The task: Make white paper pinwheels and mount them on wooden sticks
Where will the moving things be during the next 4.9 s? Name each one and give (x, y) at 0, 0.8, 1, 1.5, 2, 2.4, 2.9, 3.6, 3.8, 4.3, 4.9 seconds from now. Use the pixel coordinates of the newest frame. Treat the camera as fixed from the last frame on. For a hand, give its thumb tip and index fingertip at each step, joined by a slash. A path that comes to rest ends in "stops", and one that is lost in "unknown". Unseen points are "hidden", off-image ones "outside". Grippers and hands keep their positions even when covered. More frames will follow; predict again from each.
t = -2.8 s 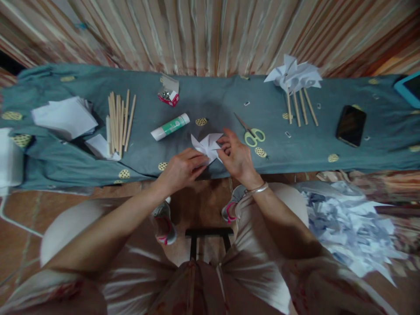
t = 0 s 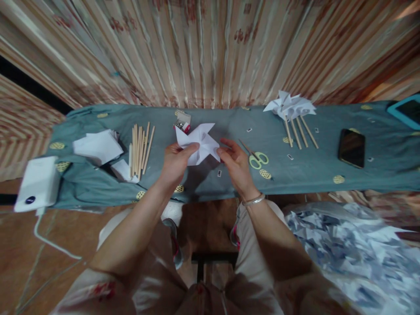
white paper pinwheel: (199, 144) (203, 142) (204, 144) (206, 148) (207, 149) (205, 147) (201, 144) (207, 147) stops
left hand: (202, 144)/(198, 145) (207, 141)/(202, 142) (209, 143)/(204, 143) (211, 149)/(207, 148) (211, 150)/(208, 150) (208, 147)/(205, 147) (205, 143)/(201, 144) (210, 150)/(207, 148) (211, 150)/(207, 151) (211, 152)/(207, 154) (211, 153)/(210, 155)
right hand: (217, 149)/(219, 141) (220, 147)/(220, 146) (219, 144)/(221, 140) (208, 148)/(209, 147) (209, 150)/(209, 146) (211, 148)/(214, 145) (215, 158)/(212, 153) (215, 154)/(213, 154) stops

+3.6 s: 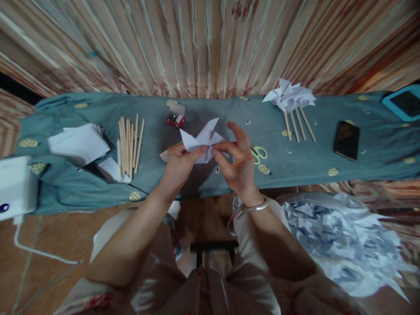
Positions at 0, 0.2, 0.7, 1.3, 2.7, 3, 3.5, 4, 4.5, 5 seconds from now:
white paper pinwheel: (205, 144) (204, 145) (205, 144) (207, 145) (159, 135) (117, 125) (100, 121) (108, 123) (115, 124) (120, 124)
left hand: (208, 147)/(205, 145) (210, 148)/(204, 149) (209, 149)/(205, 151) (210, 150)/(208, 152) (162, 138)/(159, 135) (123, 129)/(118, 130) (105, 125)/(98, 133) (113, 128)/(107, 132) (120, 127)/(116, 132) (126, 127)/(121, 132)
right hand: (214, 151)/(212, 151) (213, 151)/(210, 151) (213, 151)/(211, 153) (213, 152)/(211, 154) (217, 146)/(213, 146) (191, 138)/(186, 136) (174, 119)/(173, 120) (174, 118)/(173, 122) (172, 120)/(170, 122) (182, 121)/(179, 119)

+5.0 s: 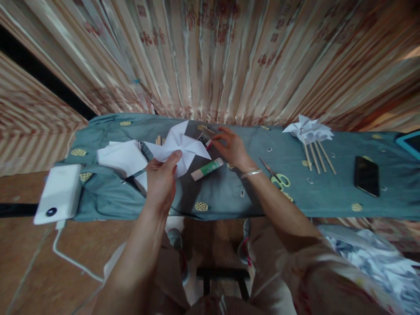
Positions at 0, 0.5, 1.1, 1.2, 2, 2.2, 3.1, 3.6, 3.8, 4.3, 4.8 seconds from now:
white paper pinwheel: (180, 149) (205, 157) (220, 158) (219, 157) (221, 159) (222, 159) (246, 168) stops
small metal thumbtack: (211, 140) hidden hidden hidden (240, 178) (238, 181) (254, 174) stops
left hand: (186, 152)/(179, 155) (209, 159)/(203, 158) (222, 161)/(218, 160) (222, 161)/(218, 159) (223, 161)/(218, 162) (225, 161)/(220, 162) (251, 172)/(244, 170) (255, 173)/(247, 173) (255, 173)/(247, 172) (253, 175)/(248, 173) (248, 176)/(245, 173)
right hand: (215, 144)/(212, 142) (238, 182)/(233, 177) (237, 182)/(233, 183) (237, 181)/(234, 183) (244, 181)/(238, 181) (239, 182)/(237, 183) (257, 178)/(253, 175) (252, 176)/(251, 173) (254, 175)/(251, 173) (254, 174)/(250, 174) (253, 177)/(254, 176)

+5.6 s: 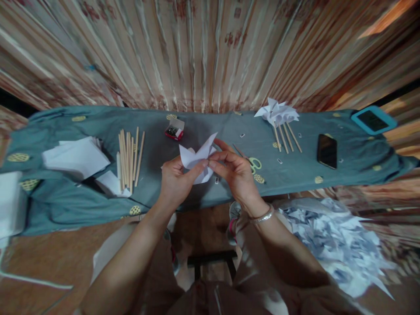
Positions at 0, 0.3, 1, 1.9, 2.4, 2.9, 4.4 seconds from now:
right hand: (208, 164)/(211, 162) (208, 164)/(216, 143) (208, 162)/(216, 144) (210, 160)/(217, 146) (210, 160)/(217, 148) stops

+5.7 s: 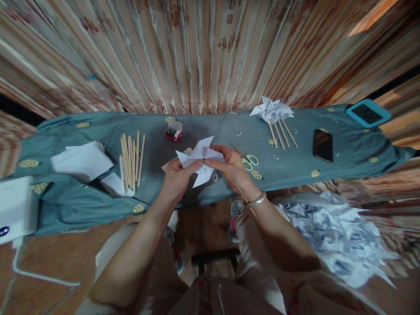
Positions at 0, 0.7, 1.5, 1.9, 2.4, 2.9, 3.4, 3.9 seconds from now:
white paper pinwheel: (202, 159) (196, 162) (207, 158) (209, 158) (220, 164) (205, 197) (202, 189) (207, 188)
wooden stick: hidden hidden (141, 156) (145, 160) (187, 170) (201, 202) (203, 204) (207, 207)
small metal thumbtack: (203, 161) (198, 163) (208, 158) (211, 158) (222, 164) (208, 196) hidden hidden
left hand: (205, 161)/(200, 160) (199, 163)/(195, 161) (147, 161)/(145, 152) (145, 160)/(144, 154) (188, 175)/(187, 172) (205, 203)/(201, 206) (206, 201)/(204, 206) (209, 206)/(206, 208)
right hand: (202, 161)/(207, 151) (196, 162)/(202, 154) (209, 159)/(213, 152) (212, 159)/(215, 152) (223, 167)/(224, 159) (210, 196)/(210, 197) (209, 188)/(205, 189) (214, 189)/(209, 189)

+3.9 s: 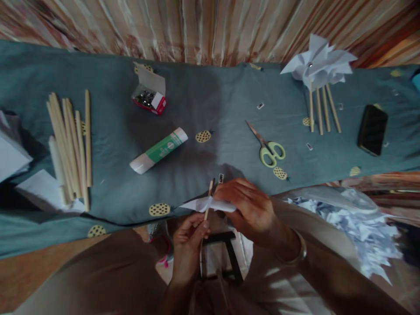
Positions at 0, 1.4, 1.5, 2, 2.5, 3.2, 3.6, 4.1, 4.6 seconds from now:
white paper pinwheel: (209, 204) (212, 202) (212, 202) (213, 201) (210, 188) (206, 186) (206, 189) (210, 189) (215, 195)
wooden stick: (205, 220) (205, 225) (205, 225) (206, 223) (207, 229) (213, 241) (215, 242) (214, 244) (212, 253)
small metal thumbtack: hidden (214, 194) (215, 194) (215, 193) (213, 187) (207, 180) (208, 182) hidden hidden
left hand: (209, 221)/(205, 218) (210, 220)/(206, 224) (211, 220)/(206, 223) (211, 221)/(205, 220) (213, 224)/(208, 222) (221, 236)/(212, 223) (223, 236)/(213, 224) (225, 240)/(214, 227) (226, 246)/(213, 235)
right hand: (221, 206)/(212, 206) (224, 197)/(216, 197) (225, 197)/(217, 197) (225, 196)/(217, 196) (216, 188)/(214, 183) (211, 182)/(209, 173) (209, 184)/(210, 178) (205, 187)/(211, 181) (206, 195)/(209, 190)

